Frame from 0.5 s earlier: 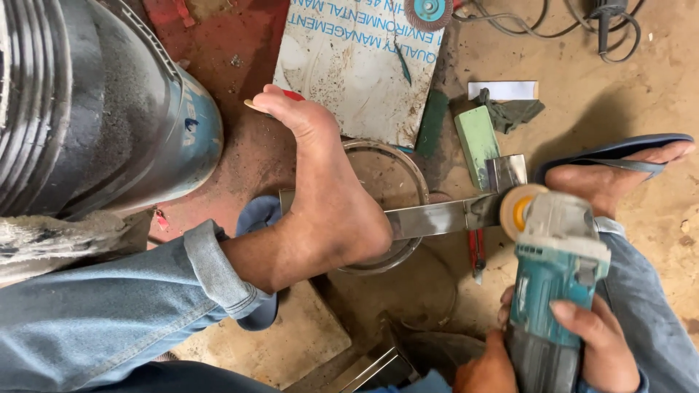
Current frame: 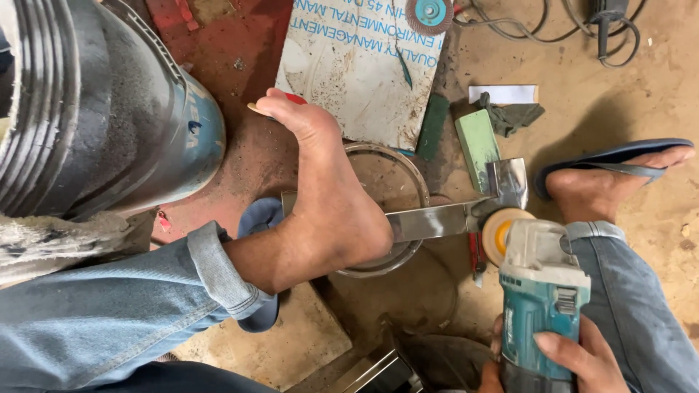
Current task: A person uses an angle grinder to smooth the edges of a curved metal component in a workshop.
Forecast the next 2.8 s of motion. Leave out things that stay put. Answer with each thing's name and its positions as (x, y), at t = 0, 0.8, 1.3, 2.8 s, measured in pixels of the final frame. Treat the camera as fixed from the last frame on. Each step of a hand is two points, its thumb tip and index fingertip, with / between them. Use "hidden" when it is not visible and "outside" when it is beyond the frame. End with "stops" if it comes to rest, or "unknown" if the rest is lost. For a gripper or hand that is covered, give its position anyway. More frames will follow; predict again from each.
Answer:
teal angle grinder: (540, 306) (536, 303) (543, 289) (550, 277)
right hand: (540, 324)/(507, 311) (540, 310)/(509, 300) (545, 303)/(516, 288) (552, 277)/(519, 272)

